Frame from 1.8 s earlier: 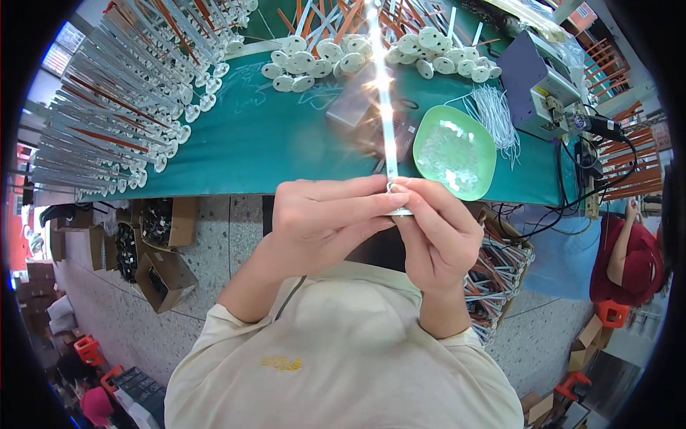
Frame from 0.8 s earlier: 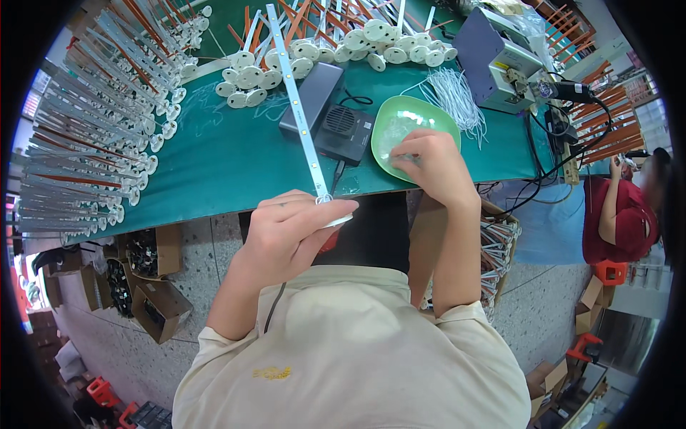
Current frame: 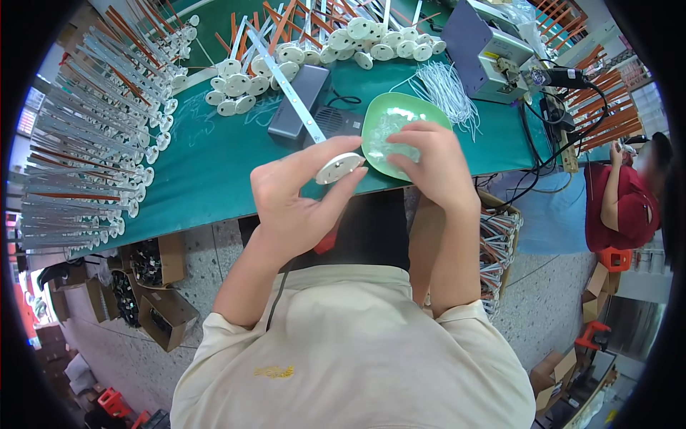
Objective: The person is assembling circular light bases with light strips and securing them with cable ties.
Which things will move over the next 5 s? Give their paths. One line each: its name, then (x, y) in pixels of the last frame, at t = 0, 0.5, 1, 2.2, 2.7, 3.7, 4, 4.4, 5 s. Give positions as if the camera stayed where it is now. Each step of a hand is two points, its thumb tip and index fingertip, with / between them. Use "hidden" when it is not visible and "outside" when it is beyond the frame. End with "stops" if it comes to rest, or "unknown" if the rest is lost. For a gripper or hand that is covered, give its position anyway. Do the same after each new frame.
LED strip with round white base: (298, 105) (305, 107) (311, 99) (294, 92) (308, 87) (315, 83) (316, 72) (294, 90) (303, 85)
small clear plastic tab: hidden hidden hidden (370, 147) (367, 144) (375, 160) (376, 154) (377, 144) (364, 140)
left hand: (352, 172)/(352, 140) (354, 174)/(355, 146) (360, 171)/(362, 142) (353, 146)/(347, 112) (354, 146)/(350, 114) (355, 149)/(350, 115) (343, 140)/(360, 94) (359, 159)/(369, 110) (361, 159)/(363, 115)
right hand: (402, 149)/(397, 135) (385, 161)/(381, 150) (397, 139)/(396, 127) (388, 138)/(380, 140) (382, 140)/(372, 138) (377, 160)/(379, 151) (402, 145)/(403, 141) (387, 146)/(399, 139) (374, 145)/(383, 133)

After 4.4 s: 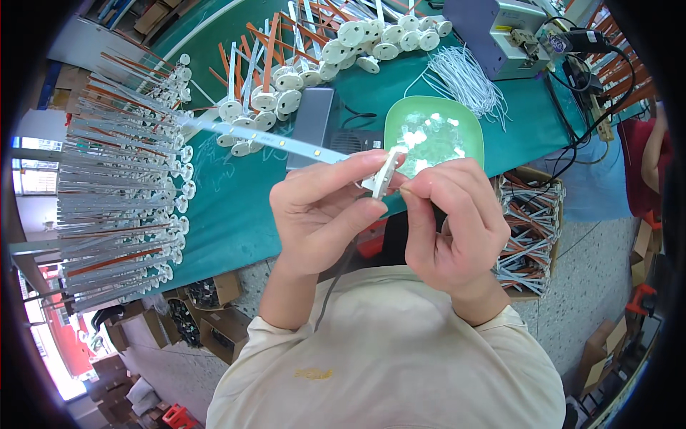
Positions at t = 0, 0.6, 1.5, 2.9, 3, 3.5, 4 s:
LED strip with round white base: (292, 146) (301, 134) hidden hidden hidden hidden hidden
LED strip with round white base: hidden hidden hidden (230, 194) (299, 157) (322, 156) (335, 157)
small clear plastic tab: (394, 187) (381, 183) hidden hidden hidden hidden hidden
left hand: (380, 203)/(379, 150) (382, 199)/(375, 153) (302, 61)/(304, 46) (294, 231)/(302, 229) (336, 213)/(345, 211) (346, 241)/(341, 228) (352, 245)/(346, 237)
right hand: (407, 184)/(417, 180) (394, 182)/(399, 174) (525, 114)/(518, 121) (353, 249)/(346, 237) (370, 246)/(368, 236) (376, 235)/(373, 227) (379, 243)/(380, 236)

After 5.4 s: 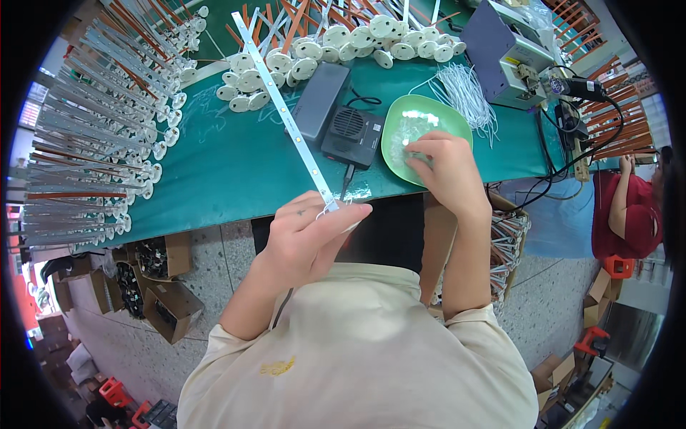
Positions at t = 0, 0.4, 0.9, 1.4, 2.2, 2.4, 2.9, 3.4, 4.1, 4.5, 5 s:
LED strip with round white base: (290, 127) (300, 113) (309, 120) (310, 120) (266, 175) (255, 198) (262, 201) (252, 208) (276, 96) hidden hidden
small clear plastic tab: hidden hidden (385, 193) (382, 201) (360, 230) (352, 238) hidden hidden hidden hidden hidden
left hand: (342, 219)/(359, 210) (351, 190)/(362, 169) (371, 193)/(359, 161) (368, 204)/(350, 159) (325, 267)/(334, 166) (342, 289)/(338, 191) (341, 288)/(339, 200) (339, 263)/(338, 185) (335, 169)/(355, 136) (290, 53)/(303, 43) (162, 181)/(165, 187)
right hand: (415, 160)/(412, 148) (422, 151)/(423, 146) (399, 190)/(398, 183) (390, 202)/(389, 195) (373, 225)/(390, 222) (360, 233)/(378, 225) (355, 232)/(365, 230) (346, 242)/(361, 231) (467, 133)/(471, 130) (499, 124)/(501, 126) (505, 129)/(504, 131)

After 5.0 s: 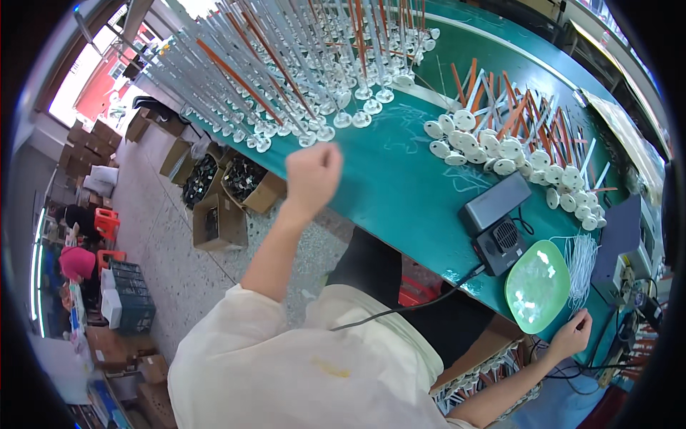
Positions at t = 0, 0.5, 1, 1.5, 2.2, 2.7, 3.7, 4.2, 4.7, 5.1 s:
LED strip with round white base: hidden (288, 112) (490, 214) (524, 246) (523, 241) (523, 239) (501, 239) (492, 235) (486, 222) (465, 195)
left hand: (336, 149)/(334, 155) (304, 134)/(296, 132) (471, 286)/(482, 275) (476, 299)/(496, 294) (475, 294)/(491, 289) (469, 303)/(487, 299) (454, 305)/(491, 294) (447, 308)/(482, 295) (444, 290)/(476, 282) (436, 268)/(463, 263)
right hand: (585, 310)/(583, 311) (591, 316)/(588, 317) (458, 315)/(471, 309) (501, 311)/(513, 296) (487, 307)/(504, 294) (492, 315)/(507, 302) (466, 320)/(478, 312) (459, 316)/(476, 312) (460, 309)/(480, 305) (530, 289)/(533, 280)

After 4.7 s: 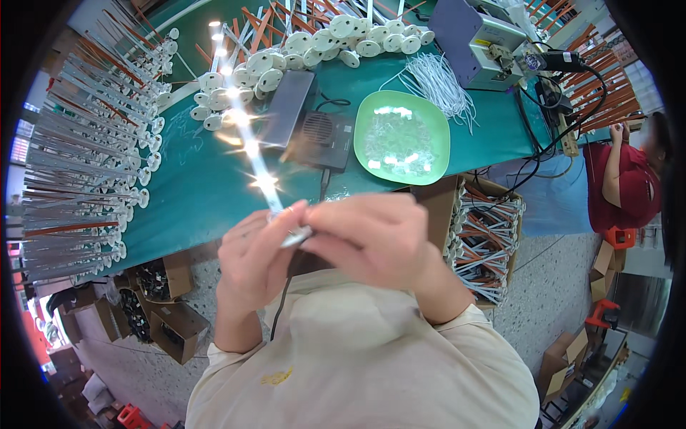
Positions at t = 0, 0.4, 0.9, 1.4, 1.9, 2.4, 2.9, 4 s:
LED strip with round white base: (252, 148) (226, 145) (242, 153) (243, 167) (240, 166) (234, 168) (237, 161) (239, 132)
left hand: (290, 233)/(298, 202) (269, 221)/(280, 196) (293, 222)/(294, 200) (310, 236)/(300, 200) (303, 236)/(303, 205) (297, 229)/(295, 210) (300, 225)/(297, 205) (312, 202)/(303, 173)
right hand: (312, 237)/(316, 219) (391, 146)/(386, 136) (383, 160)/(379, 154) (311, 230)/(302, 223) (307, 237)/(304, 228) (388, 156)/(388, 145) (381, 160)/(379, 152) (365, 159)/(362, 149)

